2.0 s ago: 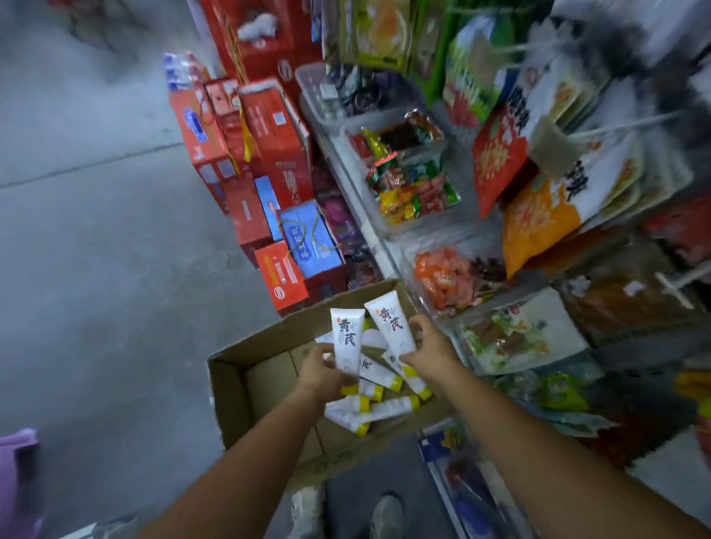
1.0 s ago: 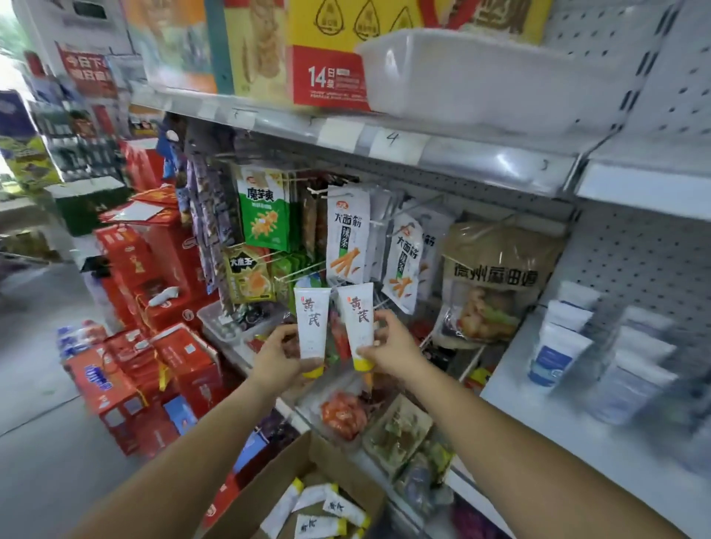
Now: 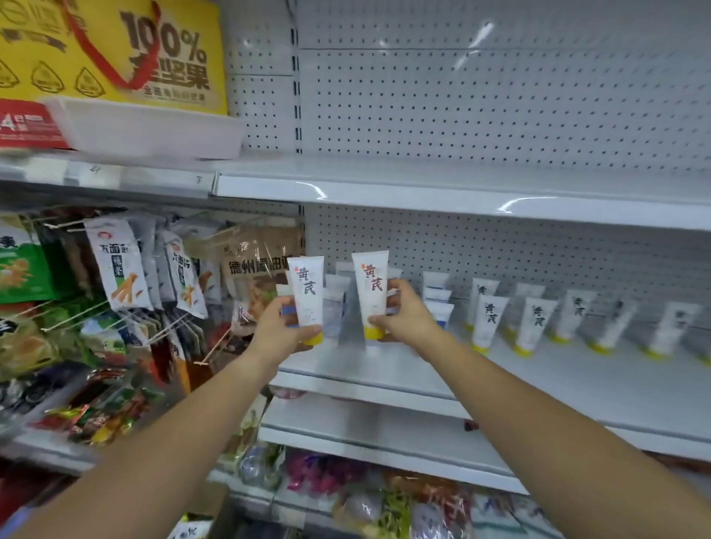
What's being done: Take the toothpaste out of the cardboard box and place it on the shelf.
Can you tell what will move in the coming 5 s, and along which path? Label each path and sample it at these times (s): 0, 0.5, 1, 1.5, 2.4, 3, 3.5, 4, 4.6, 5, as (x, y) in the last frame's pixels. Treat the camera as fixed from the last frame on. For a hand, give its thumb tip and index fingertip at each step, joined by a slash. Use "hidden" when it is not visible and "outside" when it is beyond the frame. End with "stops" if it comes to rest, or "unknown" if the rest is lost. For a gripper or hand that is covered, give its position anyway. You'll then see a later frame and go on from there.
white toothpaste tube with yellow cap: (308, 298) (469, 309) (590, 338) (603, 321) (597, 329) (590, 335) (588, 336) (630, 315) stops
white toothpaste tube with yellow cap: (372, 293) (610, 330) outside outside (704, 326) (688, 325) (693, 325) (702, 328) (698, 325) (694, 331)
left hand: (319, 332)/(304, 306) (477, 344)/(456, 313) (592, 375)/(569, 339) (603, 351)/(584, 321) (599, 357)/(581, 329) (589, 361)/(573, 337) (594, 369)/(560, 335) (675, 311)/(658, 282) (644, 316)/(649, 302) (641, 321)/(652, 309)
right hand: (370, 319)/(382, 290) (556, 351)/(572, 320) (683, 390)/(704, 357) (684, 364)/(706, 337) (650, 357)/(657, 333) (635, 357)/(645, 334) (637, 357)/(648, 333) (635, 359)/(648, 336) (628, 354)/(641, 330) (627, 358)/(637, 334)

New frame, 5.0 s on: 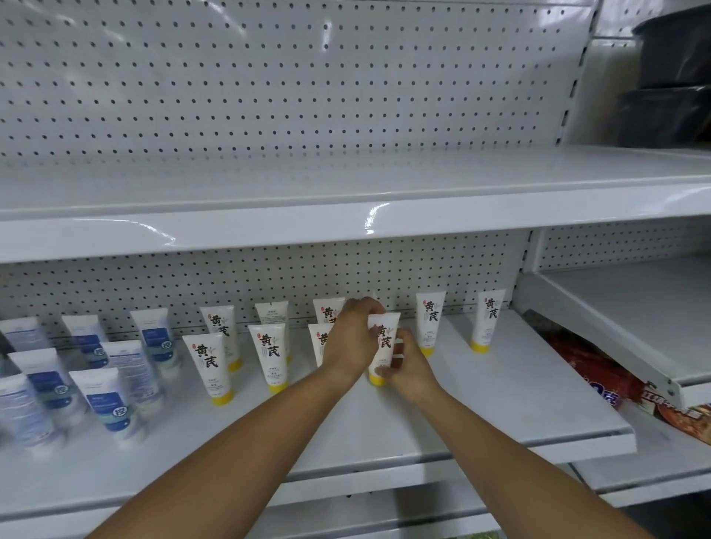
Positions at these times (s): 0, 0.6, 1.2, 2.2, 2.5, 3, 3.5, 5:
left hand: (372, 329)/(381, 313) (372, 332)/(382, 317) (375, 319)/(378, 294) outside outside outside outside outside
right hand: (377, 369)/(386, 338) (379, 371)/(388, 342) (410, 361)/(411, 336) (104, 373)/(116, 352) outside outside outside outside

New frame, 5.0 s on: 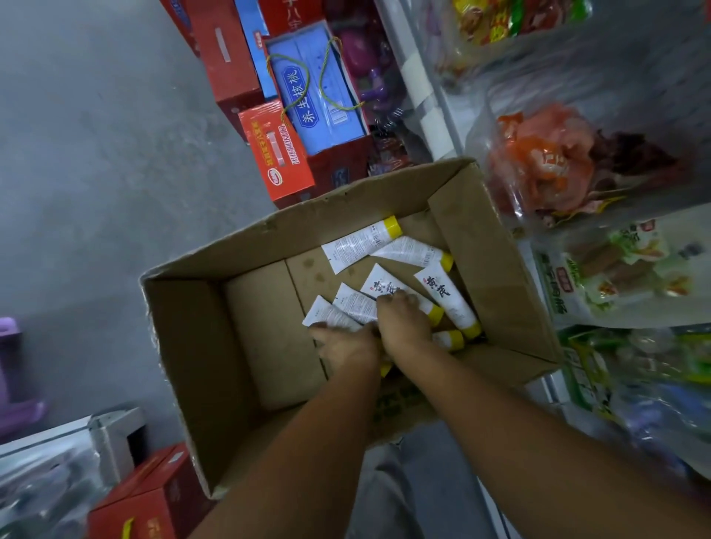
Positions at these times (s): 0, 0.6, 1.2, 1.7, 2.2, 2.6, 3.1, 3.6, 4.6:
white toothpaste tube with yellow cap: (331, 319) (309, 335) (303, 353) (314, 316) hidden hidden hidden hidden hidden
white toothpaste tube with yellow cap: (358, 304) (346, 307) (358, 304) (390, 276) hidden hidden hidden hidden hidden
left hand: (377, 321)/(332, 323) (342, 360)/(297, 344) (317, 348)/(297, 343) (347, 350)/(333, 308) unknown
right hand: (385, 311)/(387, 305) (371, 323)/(373, 312) (364, 332)/(374, 316) (394, 323)/(404, 286) unknown

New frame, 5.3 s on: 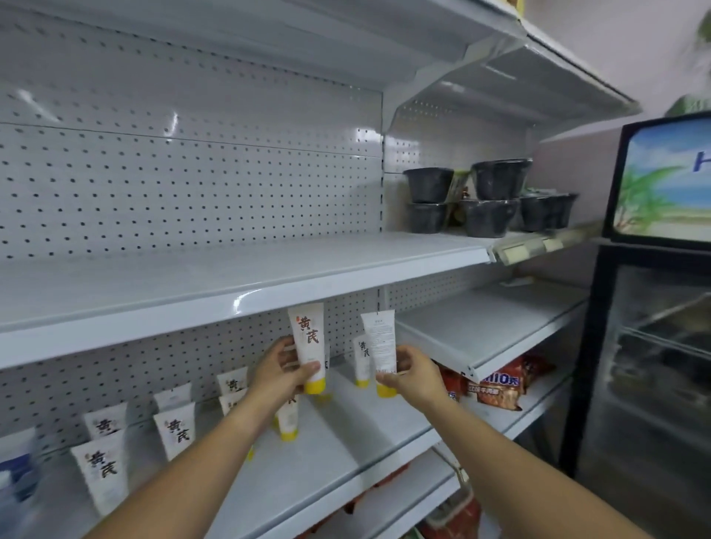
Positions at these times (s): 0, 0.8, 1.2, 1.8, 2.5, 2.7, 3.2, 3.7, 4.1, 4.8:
white toothpaste tube with yellow cap: (310, 347) (342, 347) (337, 367) (335, 383) (332, 390) (332, 390) (340, 383) stops
white toothpaste tube with yellow cap: (381, 351) (402, 335) (381, 350) (378, 361) (376, 370) (376, 372) (381, 365) (381, 365) (379, 369) (378, 374)
left hand: (319, 366)/(306, 342) (353, 363)/(338, 343) (348, 383)/(331, 364) (343, 399)/(328, 379) (339, 407)/(328, 389) (340, 411)/(325, 389) (349, 394)/(317, 367) (383, 346)/(374, 327) (374, 359)/(375, 345) (368, 370)/(375, 354)
right hand: (378, 378)/(390, 357) (400, 358)/(405, 340) (381, 372)/(384, 354) (376, 382)/(378, 364) (374, 390)/(376, 371) (374, 392)/(376, 373) (380, 385)/(381, 366) (381, 384)/(381, 366) (378, 389)/(379, 372) (377, 396)/(378, 378)

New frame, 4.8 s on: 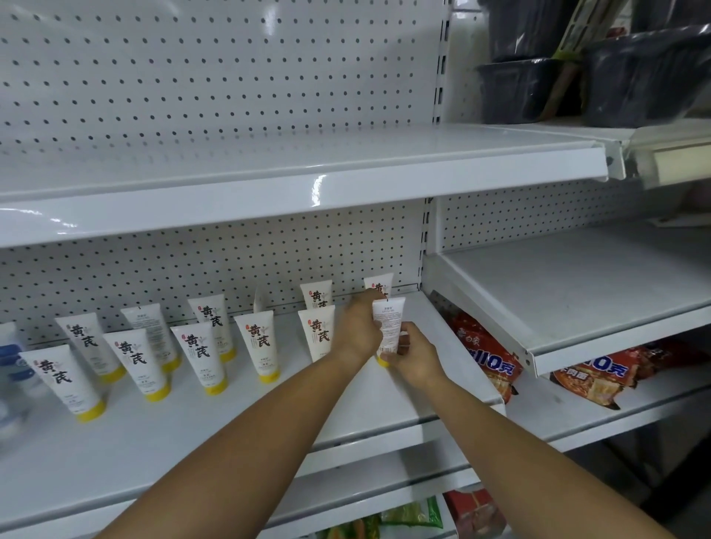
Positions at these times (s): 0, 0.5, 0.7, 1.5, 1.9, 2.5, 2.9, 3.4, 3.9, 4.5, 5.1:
left hand: (370, 324)/(385, 305) (350, 285)/(346, 273) (297, 280)/(292, 270) outside unknown
right hand: (382, 356)/(390, 333) (430, 308)/(424, 303) (403, 288)/(396, 284) outside outside unknown

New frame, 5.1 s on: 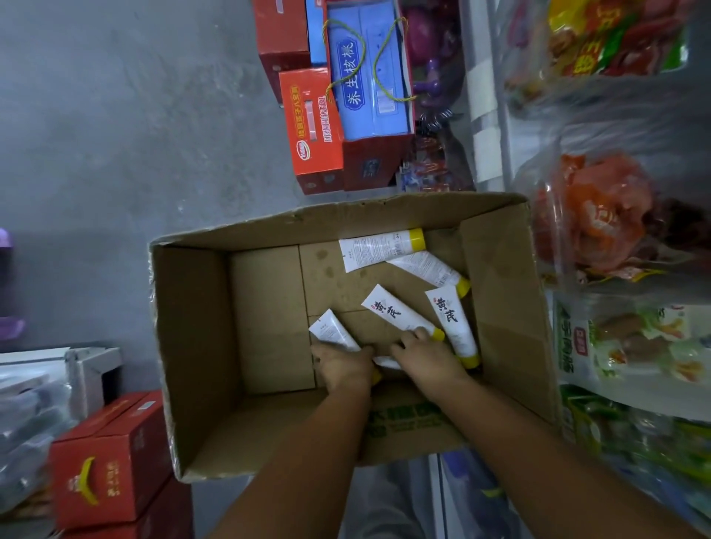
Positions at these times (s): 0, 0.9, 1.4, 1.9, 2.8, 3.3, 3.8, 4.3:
white toothpaste tube with yellow cap: (337, 336) (309, 337) hidden hidden hidden hidden hidden hidden
white toothpaste tube with yellow cap: (389, 361) (442, 340) hidden hidden hidden hidden hidden hidden
left hand: (375, 349)/(331, 347) (326, 367)/(316, 341) unknown
right hand: (411, 379)/(408, 362) (445, 348)/(439, 311) unknown

